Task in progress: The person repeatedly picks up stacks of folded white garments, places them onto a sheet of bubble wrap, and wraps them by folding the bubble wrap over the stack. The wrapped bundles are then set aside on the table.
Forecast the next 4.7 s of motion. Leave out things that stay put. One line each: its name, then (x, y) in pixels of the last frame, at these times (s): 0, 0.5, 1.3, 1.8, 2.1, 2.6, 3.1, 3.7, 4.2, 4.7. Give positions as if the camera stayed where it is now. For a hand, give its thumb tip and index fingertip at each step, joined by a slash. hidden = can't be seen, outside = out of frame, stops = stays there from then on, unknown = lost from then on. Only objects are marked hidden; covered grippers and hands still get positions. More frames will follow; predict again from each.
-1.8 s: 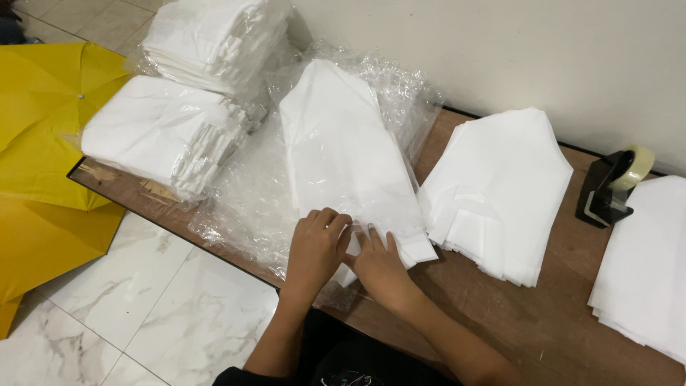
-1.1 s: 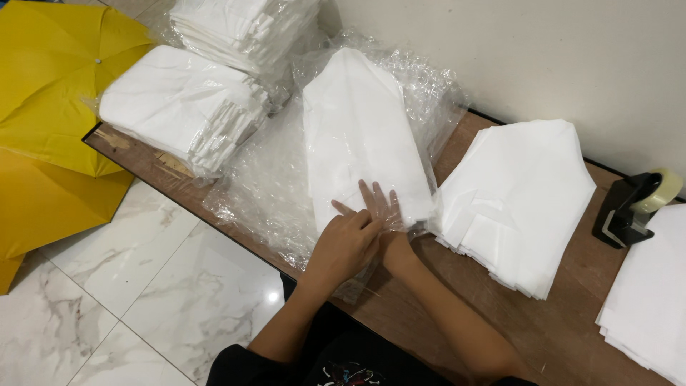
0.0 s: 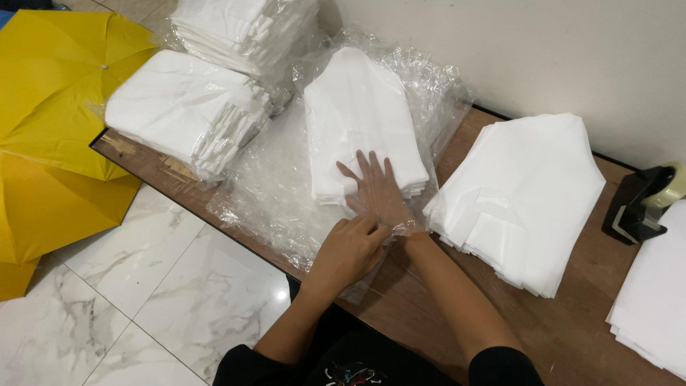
bunch of white fabric bags: (522, 202) (522, 202) (522, 202) (522, 202) (532, 201) (527, 226) (517, 231) (516, 237) (534, 247) (527, 251)
left hand: (379, 244)/(383, 238) (389, 184)/(386, 153) (387, 196)/(371, 178) (446, 220)/(424, 191) (470, 271)/(460, 244) (465, 260)/(442, 259) (458, 268)/(467, 252) (476, 287)/(466, 248) (497, 297)/(509, 239) (488, 294)/(526, 267)
right hand: (348, 201)/(341, 165) (356, 203)/(355, 176) (434, 256)/(423, 250) (479, 235)/(506, 208) (483, 251)/(509, 221) (503, 267)/(510, 246) (540, 271)/(542, 236) (548, 271)/(595, 272) (561, 274)/(587, 260) (558, 266)/(548, 249)

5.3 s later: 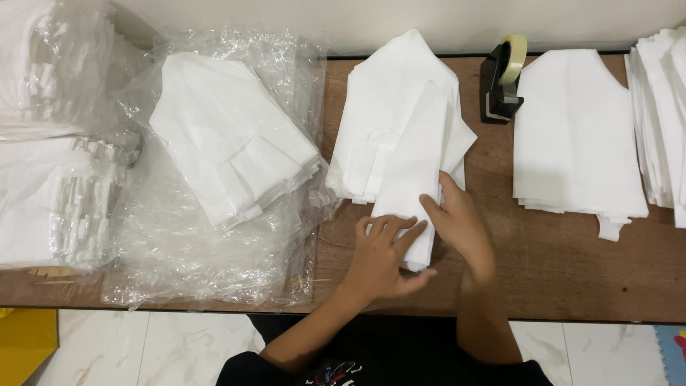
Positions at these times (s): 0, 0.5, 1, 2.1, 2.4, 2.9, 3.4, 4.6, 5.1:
bunch of white fabric bags: (420, 177) (425, 170) (447, 175) (437, 193) (417, 218) (391, 261) (365, 260) (299, 243) (291, 245)
clear plastic bag: (235, 145) (235, 145) (235, 145) (235, 145) (235, 145) (226, 140) (224, 137) (215, 144) (215, 144)
left hand: (432, 274)/(424, 227) (397, 234)/(377, 195) (398, 269)/(394, 210) (366, 254)/(364, 226) (296, 240)/(255, 213) (250, 217)/(246, 218) (241, 210)/(236, 211) (321, 263)/(270, 226) (301, 258)/(264, 232)
right hand: (423, 195)/(429, 175) (434, 207)/(462, 148) (460, 167)/(521, 132) (448, 176)/(472, 144) (429, 201)/(434, 173) (408, 233)/(373, 230) (365, 235)/(327, 218) (302, 223)/(285, 197) (286, 208)/(274, 185)

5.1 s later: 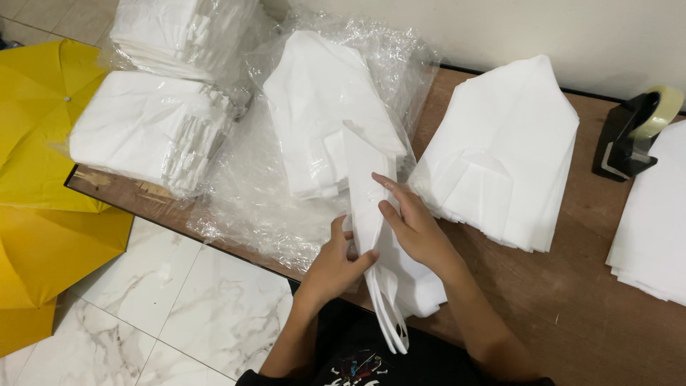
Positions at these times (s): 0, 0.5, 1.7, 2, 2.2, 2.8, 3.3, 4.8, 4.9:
bunch of white fabric bags: (381, 236) (377, 240) (367, 228) (367, 225) (370, 224) (368, 222) (366, 212) (353, 181) (353, 181)
left hand: (380, 251)/(346, 215) (345, 234)/(336, 211) (333, 273)/(312, 262) (324, 262)/(307, 259) (315, 258)/(306, 261) (304, 245)/(303, 258) (392, 323)/(382, 240) (401, 261)/(384, 209) (401, 260)/(388, 216)
right hand: (384, 200)/(374, 175) (379, 219)/(392, 173) (427, 243)/(410, 247) (435, 231)/(416, 233) (439, 226)/(418, 224) (425, 244)/(440, 215) (428, 225)/(447, 206) (391, 227)/(401, 213) (389, 226)/(399, 213)

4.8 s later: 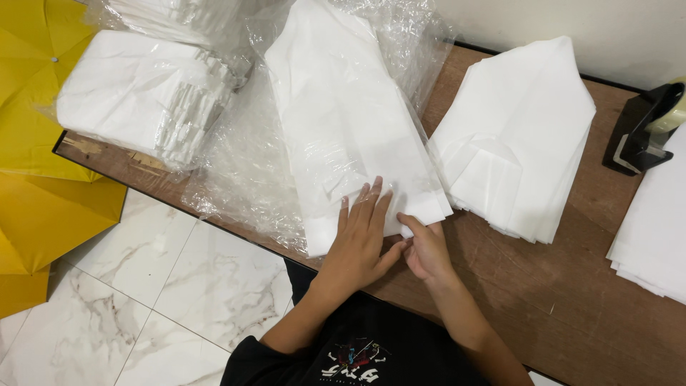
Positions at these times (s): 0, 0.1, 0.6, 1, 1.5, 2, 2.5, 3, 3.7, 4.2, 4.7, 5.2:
bunch of white fabric bags: (359, 161) (359, 161) (356, 149) (349, 132) (347, 117) (343, 101) (343, 91) (342, 85) stops
left hand: (405, 246)/(390, 192) (405, 245)/(395, 199) (389, 244)/(405, 214) (357, 230)/(371, 193) (354, 205)/(362, 174) (357, 185)/(351, 151) (352, 173)/(355, 145) (352, 169)/(356, 142) (347, 161)/(350, 139) (354, 168)/(349, 137) stops
right hand: (396, 210)/(406, 196) (394, 209)/(404, 197) (391, 198)/(401, 189) (388, 190)/(396, 175) (380, 201)/(383, 178) (380, 204)/(383, 182) (382, 203)/(382, 178) (381, 201)/(380, 179) (380, 201)/(381, 186) (378, 203)/(381, 192) (374, 207)/(380, 186) (361, 215)/(370, 188)

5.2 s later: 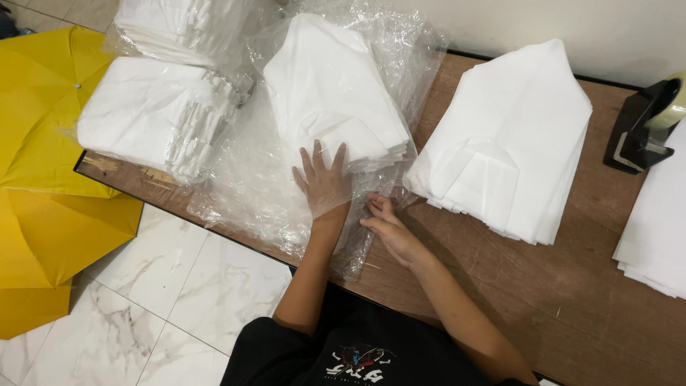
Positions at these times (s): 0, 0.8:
left hand: (352, 175)/(343, 145) (373, 215)/(357, 179)
right hand: (359, 220)/(368, 193) (424, 208)/(420, 194)

